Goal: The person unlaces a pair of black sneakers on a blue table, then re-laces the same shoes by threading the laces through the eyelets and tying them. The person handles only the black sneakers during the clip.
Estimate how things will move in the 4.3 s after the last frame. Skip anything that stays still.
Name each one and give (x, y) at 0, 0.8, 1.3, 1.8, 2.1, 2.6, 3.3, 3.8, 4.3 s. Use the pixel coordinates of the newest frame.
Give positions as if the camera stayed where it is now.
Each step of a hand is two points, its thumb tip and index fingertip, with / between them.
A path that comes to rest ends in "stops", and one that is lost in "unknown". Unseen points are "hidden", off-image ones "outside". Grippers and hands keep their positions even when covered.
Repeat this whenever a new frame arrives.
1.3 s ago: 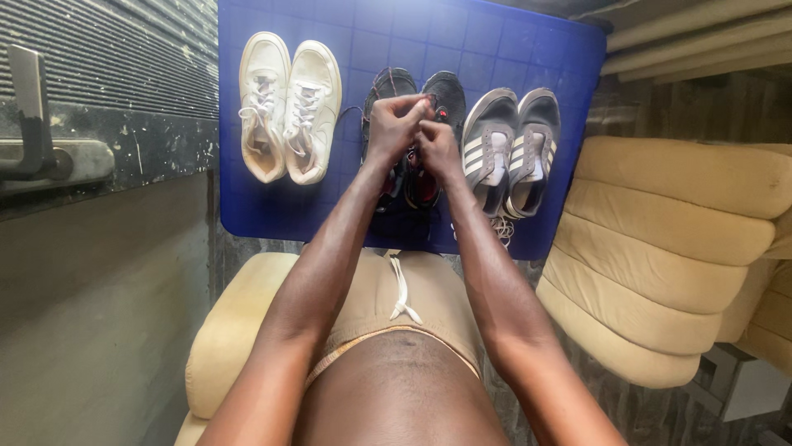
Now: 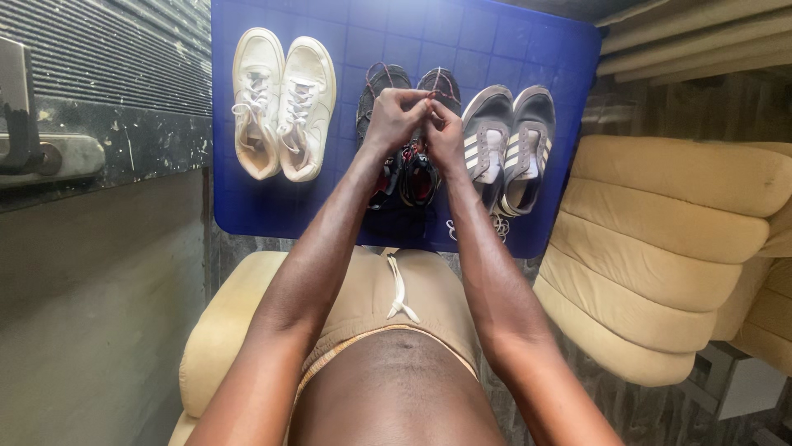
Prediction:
dark red-speckled shoelace: (375, 89) (375, 89) (390, 94) (386, 103) (391, 102) (390, 114) (382, 116) (388, 97) (393, 94)
dark red-speckled shoelace: (431, 102) (424, 126) (438, 128) (462, 98) stops
left hand: (428, 100)/(431, 93) (390, 126)/(381, 111) (389, 100)/(393, 86) (378, 112)/(385, 107) (381, 115)/(385, 114) (383, 115)/(379, 131) (365, 110)/(377, 111) (389, 96)/(391, 92) (388, 112)/(393, 101)
right hand: (422, 108)/(414, 102) (440, 127)/(440, 117) (439, 128)/(439, 118) (392, 126)/(384, 124) (389, 116)/(383, 111) (378, 143)/(374, 134) (387, 111)/(385, 111) (394, 96)/(387, 85) (396, 83)/(389, 88)

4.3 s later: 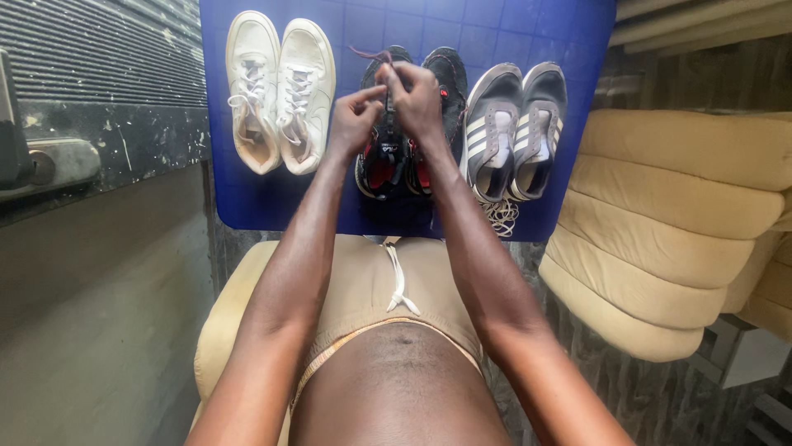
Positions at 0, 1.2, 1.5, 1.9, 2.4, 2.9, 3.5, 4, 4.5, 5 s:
dark red-speckled shoelace: (385, 82) (377, 88) (382, 84) (381, 78) (384, 82) (393, 82) (392, 80) (400, 68) (400, 67) (406, 55)
dark red-speckled shoelace: (450, 104) (450, 104) (450, 104) (450, 104) (450, 104) (450, 104) (450, 104) (450, 104) (450, 104) (435, 90)
left hand: (381, 100)/(385, 87) (362, 90)/(351, 83) (397, 99)/(401, 82) (397, 94)/(396, 93) (407, 102)/(400, 95) (409, 75)/(405, 84) (411, 100)/(406, 91) (404, 58)/(405, 57) (407, 84)/(405, 79) (412, 25)/(416, 19)
right hand: (388, 69)/(381, 74) (414, 111)/(417, 99) (414, 121)/(414, 118) (413, 112)/(417, 102) (413, 83)/(418, 87) (410, 94)/(408, 84) (408, 67)/(404, 64) (406, 93)/(401, 88) (400, 36)/(394, 32) (411, 71)/(403, 73)

